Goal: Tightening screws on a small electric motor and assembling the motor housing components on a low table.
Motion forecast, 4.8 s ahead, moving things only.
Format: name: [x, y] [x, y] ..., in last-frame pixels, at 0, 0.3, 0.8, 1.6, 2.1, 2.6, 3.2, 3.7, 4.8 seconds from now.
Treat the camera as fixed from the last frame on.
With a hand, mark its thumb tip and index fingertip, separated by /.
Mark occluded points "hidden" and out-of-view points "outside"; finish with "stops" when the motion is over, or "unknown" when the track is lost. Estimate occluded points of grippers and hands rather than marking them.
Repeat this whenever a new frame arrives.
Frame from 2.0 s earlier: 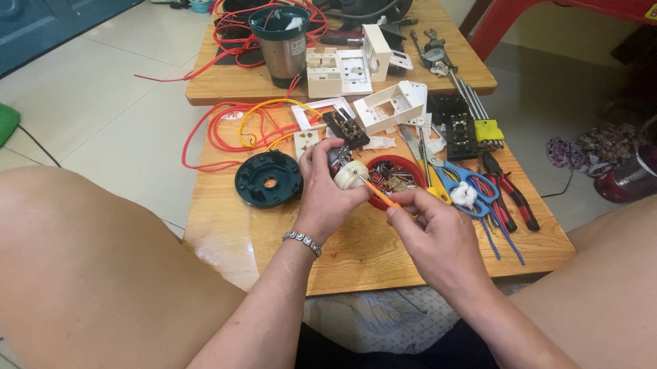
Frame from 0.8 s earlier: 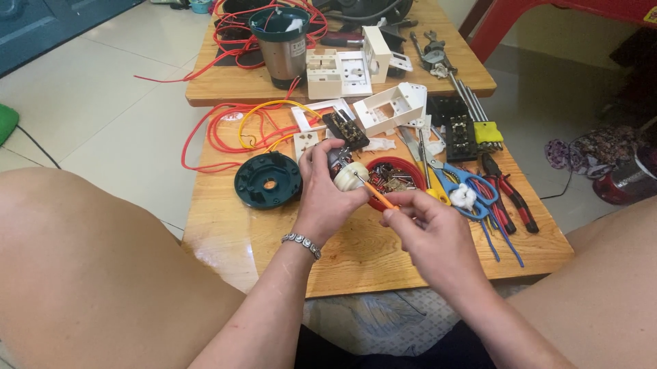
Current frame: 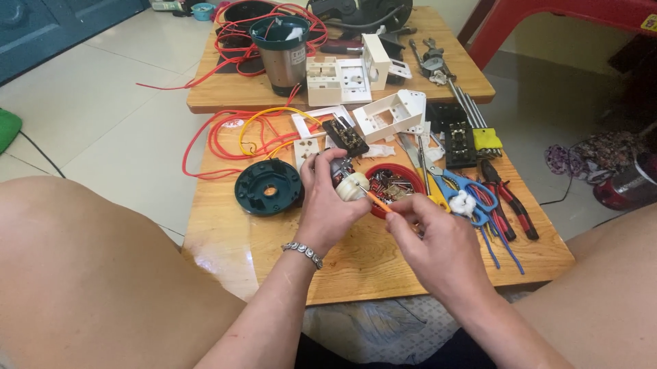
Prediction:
orange screwdriver: [384, 206] [403, 227] [388, 219] [391, 230] [384, 217] [397, 228] [397, 229] [377, 208] [398, 195]
left hand: [364, 202]/[342, 153] [367, 207]/[346, 157] [373, 203]/[339, 159] [363, 193]/[338, 155] [367, 190]/[342, 149] [371, 187]/[344, 150] [372, 187]/[345, 151] [369, 185]/[337, 152] [370, 172]/[333, 156]
right hand: [396, 221]/[392, 212] [405, 217]/[397, 221] [389, 231]/[384, 216] [390, 219]/[381, 219] [388, 225]/[382, 212] [397, 213]/[385, 217] [402, 212]/[376, 211] [382, 223]/[377, 206] [398, 194]/[393, 174]

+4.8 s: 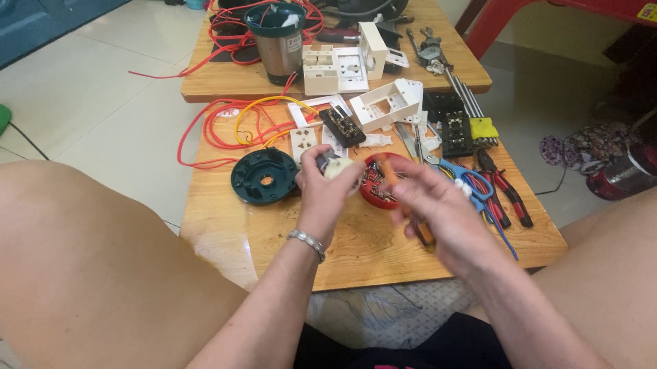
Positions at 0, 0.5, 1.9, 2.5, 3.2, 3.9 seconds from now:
small electric motor with white gear housing: [338, 170] [349, 184] [364, 187] [366, 183] [361, 184] [351, 186]
left hand: [365, 163]/[328, 147] [325, 153]/[346, 163] [331, 154]/[361, 178] [349, 144]/[362, 169] [339, 133]/[364, 163] [336, 150]/[368, 170]
right hand: [393, 184]/[389, 164] [374, 179]/[374, 174] [346, 218]/[364, 169] [350, 201]/[369, 159] [353, 206]/[363, 164] [366, 178]/[362, 175]

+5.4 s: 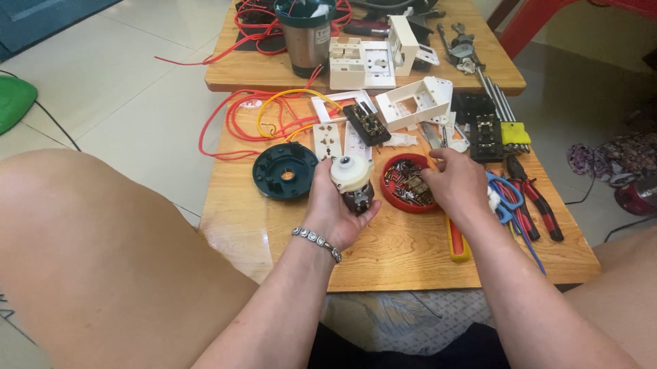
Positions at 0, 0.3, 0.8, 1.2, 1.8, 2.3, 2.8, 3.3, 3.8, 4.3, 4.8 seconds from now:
small electric motor with white gear housing: [352, 181] [354, 182] [355, 181] [368, 177] [382, 177] [382, 177] [397, 175] [385, 182] [369, 173] [373, 177] [377, 180]
left hand: [332, 145]/[353, 166] [333, 148]/[352, 167] [334, 154]/[350, 168] [355, 151]/[361, 162] [359, 158]/[368, 177] [354, 158]/[360, 182] [379, 164]/[377, 167] [395, 210]/[385, 165] [386, 190]/[362, 152] [389, 196]/[370, 156] [388, 202]/[375, 160]
right hand: [427, 174]/[431, 156] [429, 176]/[433, 157] [431, 171]/[434, 157] [353, 197]/[378, 149] [372, 188]/[393, 155] [372, 189]/[385, 154] [390, 162]/[402, 167] [368, 189]/[389, 184] [407, 188]/[418, 196] [424, 187]/[428, 185] [423, 174]/[423, 169]

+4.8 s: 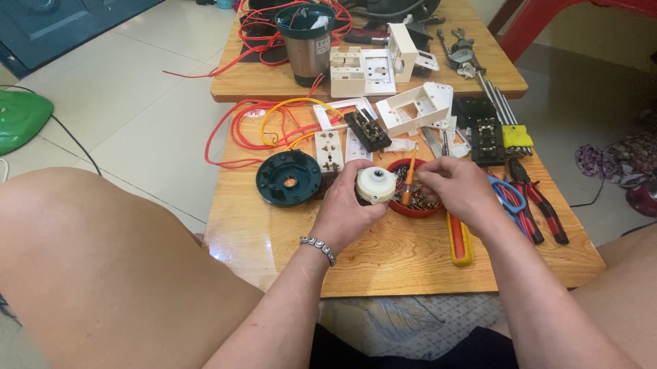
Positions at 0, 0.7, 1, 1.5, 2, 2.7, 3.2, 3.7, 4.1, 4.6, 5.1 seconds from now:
small electric motor with white gear housing: [375, 186] [370, 185] [372, 187] [373, 188] [374, 189] [368, 186] [380, 187] [387, 197] [378, 193] stops
left hand: [387, 207]/[372, 166] [386, 206]/[369, 166] [386, 207]/[369, 166] [387, 208]/[370, 169] [387, 211]/[373, 170] [385, 201]/[360, 168] [390, 208]/[372, 159] [387, 221]/[382, 175] [386, 207]/[386, 167] [383, 216]/[383, 169] [384, 216]/[384, 164]
right hand: [420, 179]/[421, 174] [409, 190]/[409, 189] [403, 189]/[402, 190] [401, 190]/[400, 190] [399, 194]/[399, 192] [408, 185]/[403, 184] [397, 192]/[393, 184] [404, 190]/[393, 175] [410, 181]/[403, 170] [428, 189]/[425, 183] [429, 188]/[430, 183]

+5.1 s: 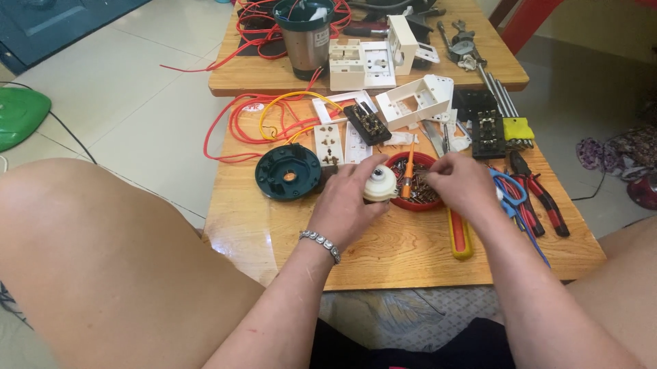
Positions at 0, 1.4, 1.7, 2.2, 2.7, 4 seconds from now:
left hand: [384, 210]/[385, 157] [386, 210]/[376, 159] [386, 212]/[377, 161] [385, 209]/[373, 161] [397, 205]/[373, 153] [351, 190]/[350, 187]
right hand: [431, 181]/[431, 176] [401, 187]/[403, 185] [400, 190]/[403, 187] [400, 187]/[401, 185] [374, 200]/[382, 161] [380, 196]/[381, 164]

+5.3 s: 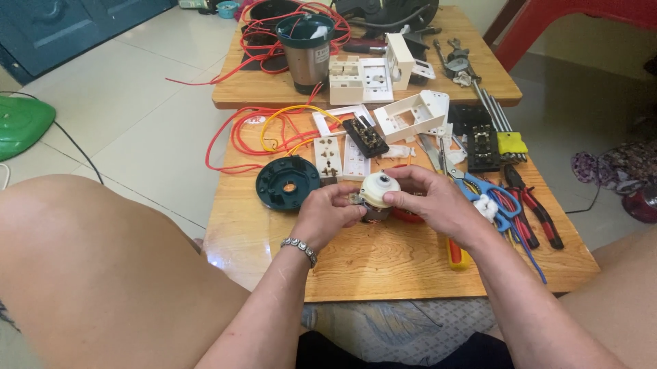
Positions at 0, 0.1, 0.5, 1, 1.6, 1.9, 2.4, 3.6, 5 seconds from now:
small electric motor with white gear housing: [378, 196] [378, 196] [377, 194] [377, 194] [371, 193] [353, 167] [372, 173] [420, 157] [356, 185]
dark teal round housing cover: [287, 184] [287, 184] [287, 184] [287, 184] [287, 184] [287, 184] [287, 184] [367, 229] [355, 213]
left hand: [363, 213]/[356, 189] [364, 210]/[356, 189] [361, 207]/[356, 188] [389, 229]/[361, 205] [381, 213]/[378, 171] [379, 174]/[349, 141] [389, 167]/[357, 147] [344, 216]/[353, 211] [321, 189]/[331, 183]
right hand: [383, 202]/[385, 175] [385, 202]/[387, 174] [380, 202]/[383, 173] [383, 196]/[389, 172] [367, 202]/[379, 164] [407, 159]/[400, 160] [391, 171]/[392, 166] [436, 143]/[441, 150] [351, 202]/[352, 159]

